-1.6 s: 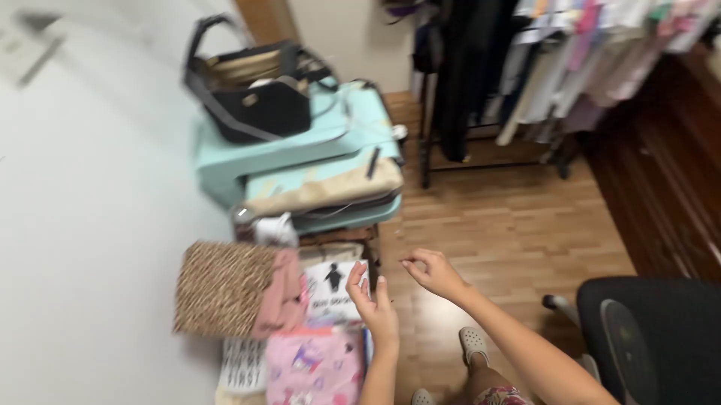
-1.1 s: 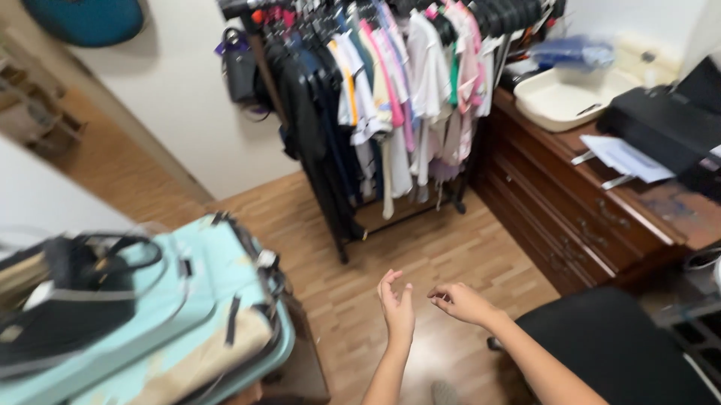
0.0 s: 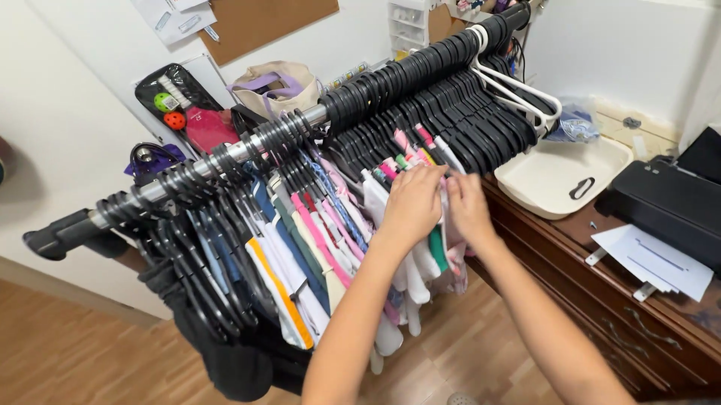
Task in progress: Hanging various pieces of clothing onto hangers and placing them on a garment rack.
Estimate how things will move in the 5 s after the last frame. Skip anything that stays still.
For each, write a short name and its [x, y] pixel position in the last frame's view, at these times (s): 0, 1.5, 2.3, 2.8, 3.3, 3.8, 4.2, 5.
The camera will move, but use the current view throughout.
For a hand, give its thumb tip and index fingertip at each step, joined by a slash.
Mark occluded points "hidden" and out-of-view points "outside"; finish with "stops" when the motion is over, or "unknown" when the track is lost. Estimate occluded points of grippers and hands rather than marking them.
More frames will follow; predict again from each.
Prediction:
pink top with light trim: [425, 135] [425, 135] [430, 146] [576, 268] [664, 402] outside outside outside
black plastic hanger: hidden [441, 154] [425, 124] [597, 242] outside outside outside outside
left hand: [434, 188]/[443, 168] [408, 185]/[417, 162] [406, 191]/[406, 180] [541, 228]/[534, 206] [628, 304]/[626, 304] [644, 335]/[650, 339] [683, 399]/outside outside
right hand: [451, 181]/[451, 172] [478, 185]/[465, 168] [438, 154]/[444, 148] [641, 294]/[633, 291] outside outside outside outside

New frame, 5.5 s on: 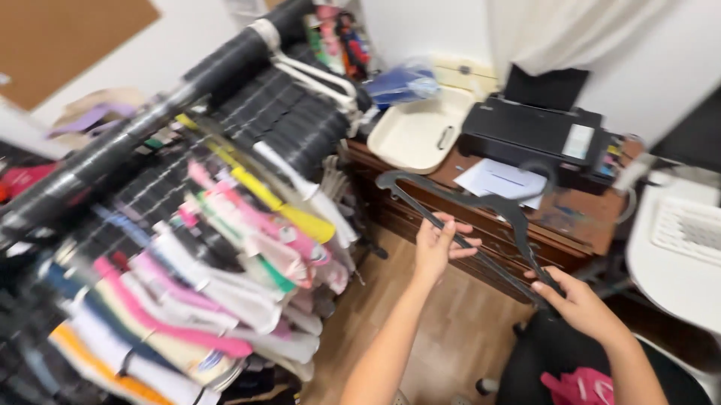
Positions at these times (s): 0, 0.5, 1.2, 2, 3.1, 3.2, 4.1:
black plastic hanger: [484, 216] [382, 112] [242, 136] hidden hidden hidden hidden
yellow top: [282, 208] [282, 208] [282, 208] [246, 196] [238, 181] [242, 193] [506, 323]
black plastic hanger: hidden hidden hidden [222, 158] [225, 136] [236, 144] [557, 307]
left hand: [450, 222]/[451, 219] [318, 173]/[293, 155] [250, 165]/[269, 150] [244, 211]/[243, 200] [262, 219]/[249, 206] [274, 221]/[254, 208] [444, 234]/[450, 238]
right hand: [535, 287]/[528, 270] [445, 184]/[440, 175] [282, 164]/[274, 136] [248, 185]/[248, 171] [254, 164]/[260, 154] [270, 187]/[272, 173] [594, 343]/[595, 335]

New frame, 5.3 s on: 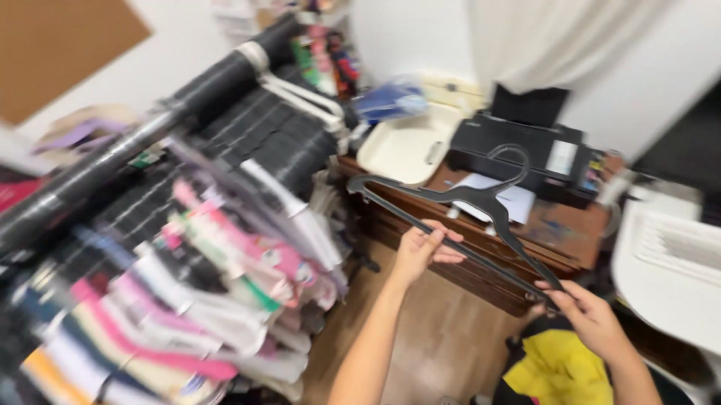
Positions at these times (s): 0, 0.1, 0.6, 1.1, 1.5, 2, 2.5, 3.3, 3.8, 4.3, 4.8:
black plastic hanger: [467, 211] [429, 205] [230, 177] hidden hidden hidden hidden hidden hidden hidden hidden
lavender top: [242, 208] [242, 208] [242, 208] [240, 207] [239, 206] [238, 205] [223, 206] [459, 338] [536, 371] [565, 370] [561, 384]
black plastic hanger: hidden hidden hidden hidden hidden hidden [212, 169] [489, 280] [591, 357] [657, 398] [655, 404]
left hand: [438, 230]/[445, 228] [396, 225]/[404, 221] [274, 250]/[279, 236] [264, 269]/[277, 262] [263, 273]/[276, 267] [267, 263]/[264, 267] [264, 264]/[264, 269] [418, 289]/[418, 277] [526, 329]/[535, 318] [526, 296]/[519, 296] [533, 332]/[545, 325]
right hand: [547, 296]/[537, 284] [532, 278]/[513, 270] [289, 216]/[283, 204] [228, 200]/[220, 173] [203, 144]/[175, 111] [240, 206]/[242, 197] [249, 199]/[254, 192] [557, 336]/[557, 306] [598, 359]/[603, 359] [680, 400]/[681, 403] outside

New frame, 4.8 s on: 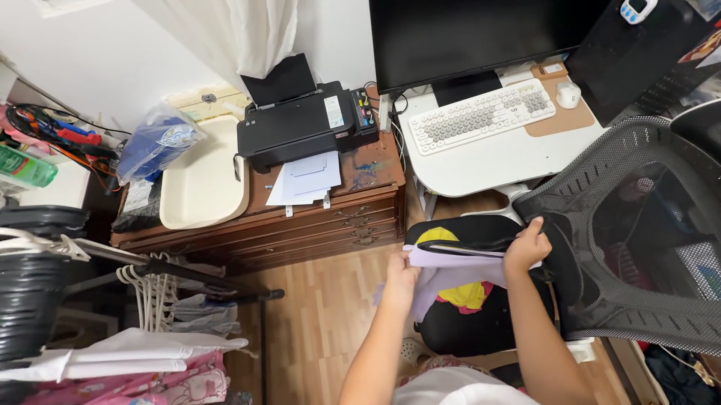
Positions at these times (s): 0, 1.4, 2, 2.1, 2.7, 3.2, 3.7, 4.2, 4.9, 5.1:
lavender top: [445, 276] [464, 279] [477, 279] [476, 284] [399, 321] stops
black plastic hanger: [490, 245] [498, 205] [481, 234] [472, 208] [267, 258] outside hidden hidden hidden hidden
pink cartoon-print shirt: [146, 385] [146, 385] [146, 385] [146, 385] [146, 385] [146, 385] [146, 385] [76, 381] [264, 321] [300, 320]
black plastic hanger: hidden hidden hidden hidden hidden hidden hidden outside [188, 314] [248, 294]
left hand: [411, 252]/[415, 241] [492, 225]/[496, 223] [483, 249]/[488, 250] [478, 233]/[486, 232] [262, 281]/[270, 261] outside outside outside outside [162, 403]/outside
right hand: [540, 217]/[520, 235] [555, 201]/[524, 206] [555, 247]/[553, 245] [552, 255]/[560, 262] [370, 252]/[352, 242] outside outside outside [245, 311]/[240, 296] [297, 293]/[284, 281]

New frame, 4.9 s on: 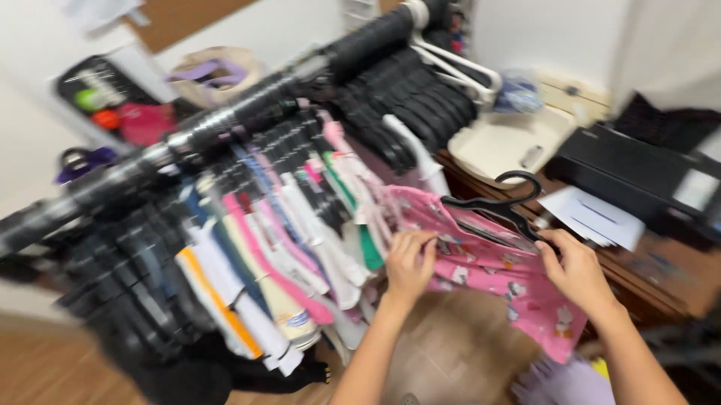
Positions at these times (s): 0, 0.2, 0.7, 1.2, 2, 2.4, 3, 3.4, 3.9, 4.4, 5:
pink cartoon-print shirt: [496, 264] [523, 291] [629, 359] outside outside stops
black plastic hanger: [496, 210] [546, 238] [677, 340] outside outside [610, 249] [386, 151] [339, 123] hidden hidden hidden
light pink patterned collared shirt: hidden hidden hidden [365, 203] [365, 203] [365, 203] [365, 203] [365, 203] [356, 183] [383, 196] [527, 336]
black plastic hanger: hidden hidden hidden hidden hidden hidden hidden hidden hidden [341, 122] [534, 289]
left hand: [433, 242]/[432, 232] [467, 241]/[457, 221] [607, 321]/[612, 317] [649, 347]/[657, 347] outside [568, 255]/[567, 249] [394, 252]/[383, 233] [360, 265]/[358, 251] [368, 261]/[373, 251] [377, 260]/[379, 251] [459, 287]/[467, 266]
right hand: [540, 246]/[540, 234] [593, 275]/[587, 257] [695, 334]/[695, 331] outside outside [697, 339]/[684, 325] [452, 205]/[448, 189] [365, 157]/[361, 137] [341, 159]/[344, 149] [398, 189]/[403, 182] [639, 343]/[633, 333]

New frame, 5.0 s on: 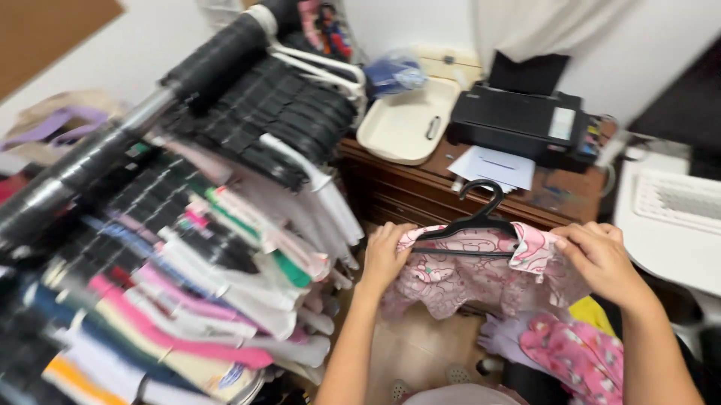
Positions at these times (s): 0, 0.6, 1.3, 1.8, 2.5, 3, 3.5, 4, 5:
light pink patterned collared shirt: [479, 270] [561, 283] [637, 339] [605, 341] hidden hidden hidden hidden hidden
black plastic hanger: [473, 227] [621, 281] outside [609, 233] [334, 146] [199, 151] [193, 153] hidden hidden
pale pink shirt with coral trim: [276, 236] [276, 236] [276, 236] [276, 236] [276, 236] [276, 236] [276, 236] [258, 233] [396, 280]
black plastic hanger: hidden hidden hidden hidden hidden hidden hidden [193, 182] [378, 218]
left hand: [411, 247]/[412, 225] [519, 241]/[526, 232] [702, 338]/outside [568, 228]/[573, 228] [352, 241]/[359, 231] [297, 293]/[304, 282] [304, 285]/[315, 276] [306, 283]/[316, 274] [314, 275]/[292, 262]
right hand: [561, 244]/[556, 237] [696, 280]/[682, 279] outside [670, 297]/[661, 288] [444, 201]/[434, 184] [283, 173]/[275, 150] [250, 184]/[239, 165] [223, 204]/[217, 186] [440, 240]/[426, 229]

